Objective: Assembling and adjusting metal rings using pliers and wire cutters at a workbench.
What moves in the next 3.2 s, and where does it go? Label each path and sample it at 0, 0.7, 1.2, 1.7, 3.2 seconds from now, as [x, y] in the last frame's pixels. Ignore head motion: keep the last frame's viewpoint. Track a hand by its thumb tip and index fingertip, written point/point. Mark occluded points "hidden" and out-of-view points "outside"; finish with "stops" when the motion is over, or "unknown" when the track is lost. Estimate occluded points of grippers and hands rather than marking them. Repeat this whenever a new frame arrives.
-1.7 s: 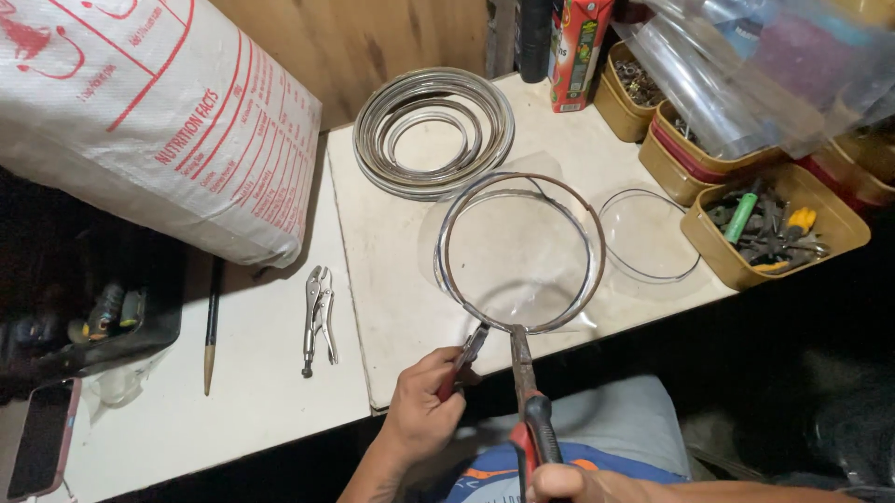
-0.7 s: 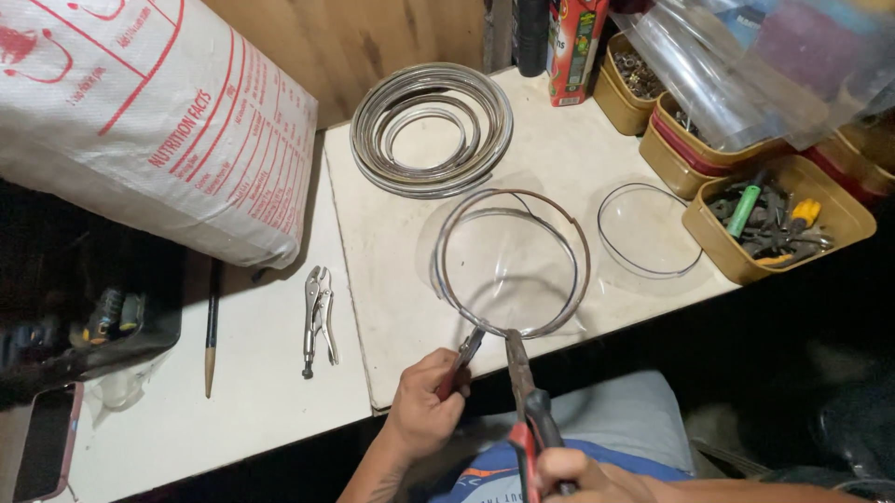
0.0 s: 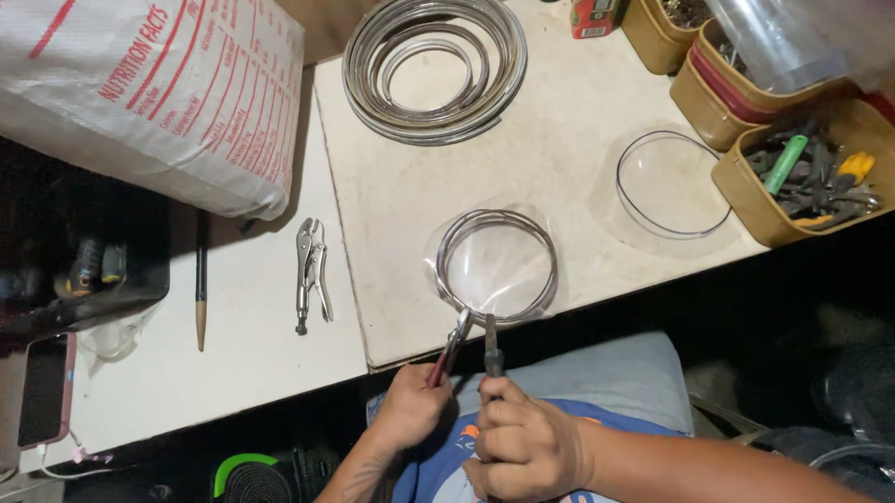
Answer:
maroon-handled slip-joint pliers: [447, 355] [454, 359] [447, 359] [445, 358] [433, 369]
left hand: [443, 388]/[432, 396] [444, 401]/[458, 402] [443, 398]/[445, 404] [441, 395]/[440, 408] [423, 410]/[439, 409]

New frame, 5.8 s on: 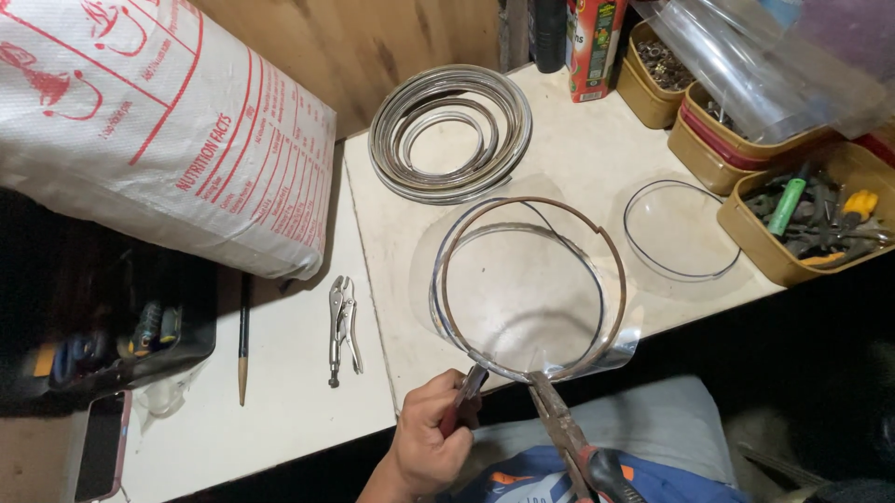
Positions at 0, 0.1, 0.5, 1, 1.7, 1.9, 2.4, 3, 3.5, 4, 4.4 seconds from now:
maroon-handled slip-joint pliers: [463, 398] [464, 397] [476, 394] [475, 384] [418, 320] stops
red and black combination pliers: hidden hidden hidden hidden [512, 366] [511, 364] [512, 376] [498, 398] [382, 379] [319, 348] [320, 355]
left hand: [455, 428]/[473, 424] [456, 430]/[474, 423] [468, 428]/[497, 406] [464, 422]/[481, 416] [454, 360]/[448, 353] [491, 370]/[501, 388] [501, 404]/[509, 381] [488, 459]/[499, 442] [383, 434]/[388, 395] [345, 376]/[322, 359] [475, 355]/[450, 332]

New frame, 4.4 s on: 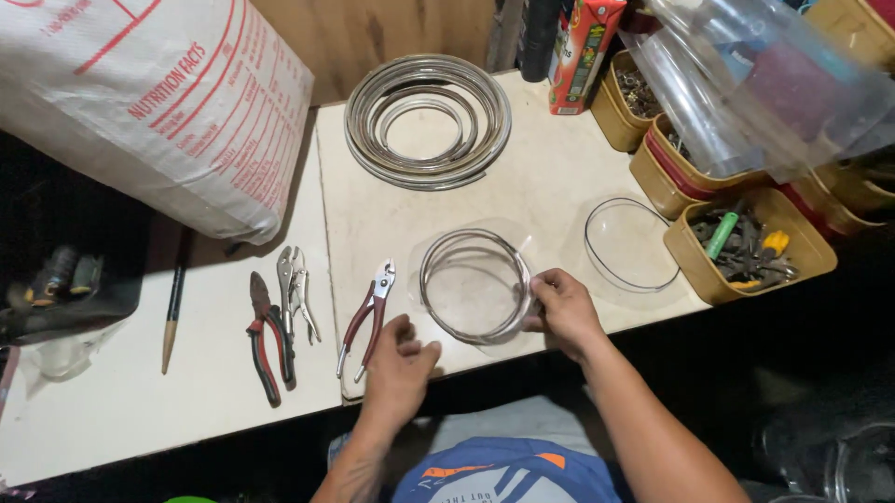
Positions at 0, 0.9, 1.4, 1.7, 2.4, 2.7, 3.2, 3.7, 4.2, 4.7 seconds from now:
metal rings with clear plastic film: [475, 285] [482, 247] [477, 255] [478, 258] [481, 255] [484, 257] [483, 265] [483, 297] [481, 314] [475, 345]
left hand: [432, 342]/[407, 319] [463, 311]/[455, 303] [458, 315]/[452, 306] [459, 320]/[454, 309] [467, 319]/[462, 310] [466, 321]/[460, 310] [433, 301]/[433, 279] [428, 280]/[417, 266] [428, 293]/[415, 279] [441, 293]/[432, 292]
right hand: [532, 281]/[531, 287] [528, 309]/[540, 298] [524, 309]/[526, 300] [524, 309]/[524, 304] [532, 301]/[541, 303] [532, 305]/[537, 289] [537, 309]/[543, 290] [543, 325]/[546, 299] [543, 328]/[544, 302] [534, 342]/[533, 314]

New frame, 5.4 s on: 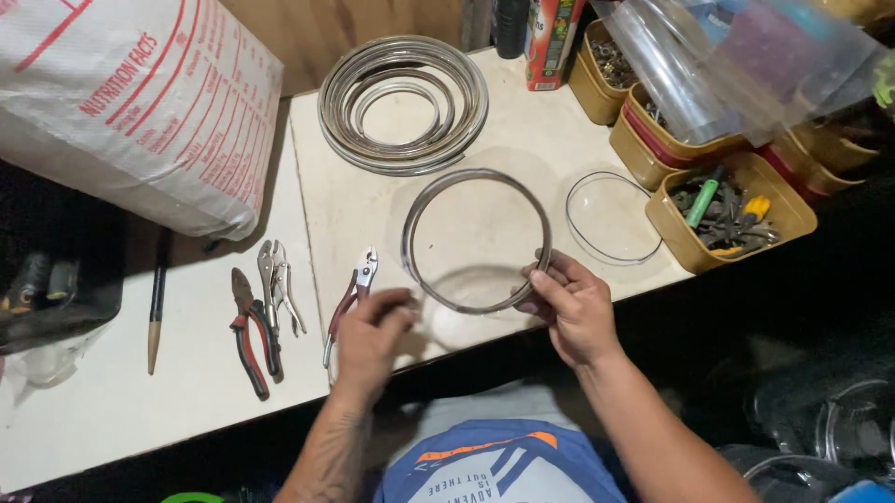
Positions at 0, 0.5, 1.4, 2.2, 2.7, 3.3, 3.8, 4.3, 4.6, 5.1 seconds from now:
metal rings with clear plastic film: [477, 240] [461, 242] [465, 273] [467, 277] [468, 276] [469, 264] [466, 265] [465, 264] [462, 263] [458, 254]
left hand: [408, 310]/[406, 295] [453, 308]/[452, 306] [441, 333]/[445, 298] [461, 320]/[452, 323] [461, 320]/[453, 322] [466, 306]/[459, 308] [467, 309]/[461, 311] [465, 311]/[458, 311] [417, 313]/[405, 295] [271, 348]/[226, 334]
right hand: [535, 277]/[537, 258] [523, 280]/[524, 262] [503, 295]/[513, 283] [505, 300]/[515, 288] [499, 314]/[507, 294] [475, 315]/[481, 310] [475, 309]/[478, 315] [476, 313]/[481, 315] [471, 307]/[477, 309] [470, 298]/[477, 290]

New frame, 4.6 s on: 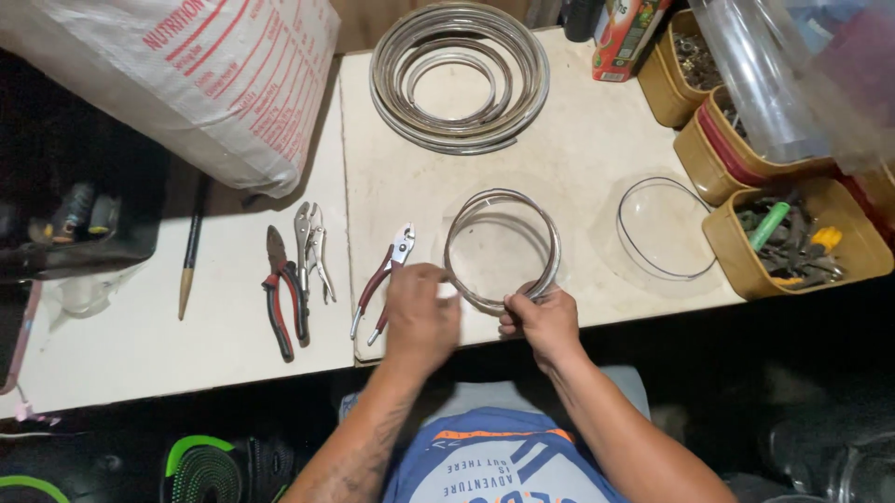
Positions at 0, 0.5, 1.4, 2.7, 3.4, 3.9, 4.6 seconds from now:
red and black combination pliers: [281, 278] [278, 275] [468, 357] [487, 349] [483, 347] [486, 334] [491, 339]
left hand: [453, 296]/[444, 277] [300, 309]/[257, 289] [462, 409]/[489, 370] [496, 390]/[504, 374] [497, 377]/[490, 378] [495, 357]/[489, 370] [400, 310]/[367, 276]
right hand: [505, 297]/[511, 300] [507, 289]/[515, 281] [511, 289]/[519, 278] [510, 288]/[518, 279] [514, 313]/[520, 307] [461, 434]/[434, 419] [453, 448]/[451, 424]

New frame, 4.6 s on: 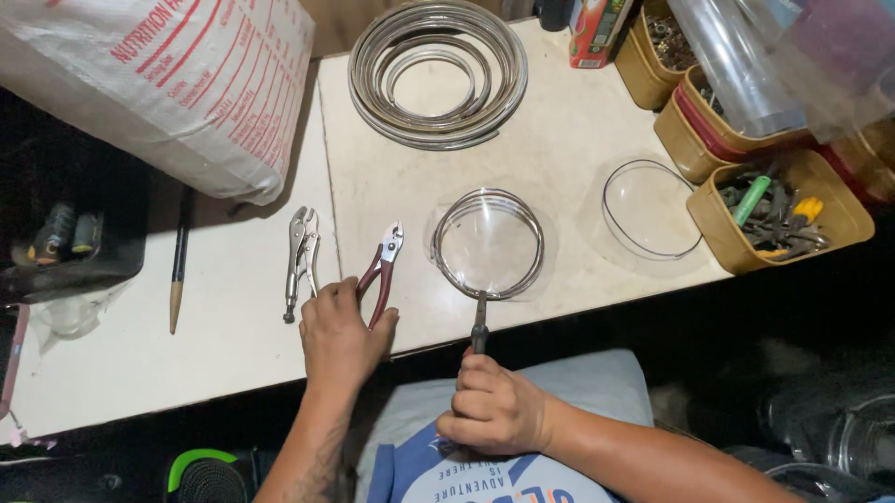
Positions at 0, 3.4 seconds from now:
metal rings with clear plastic film: [488, 245] [494, 199]
maroon-handled slip-joint pliers: [380, 268] [446, 321]
left hand: [391, 315]/[355, 283] [452, 325]/[464, 297]

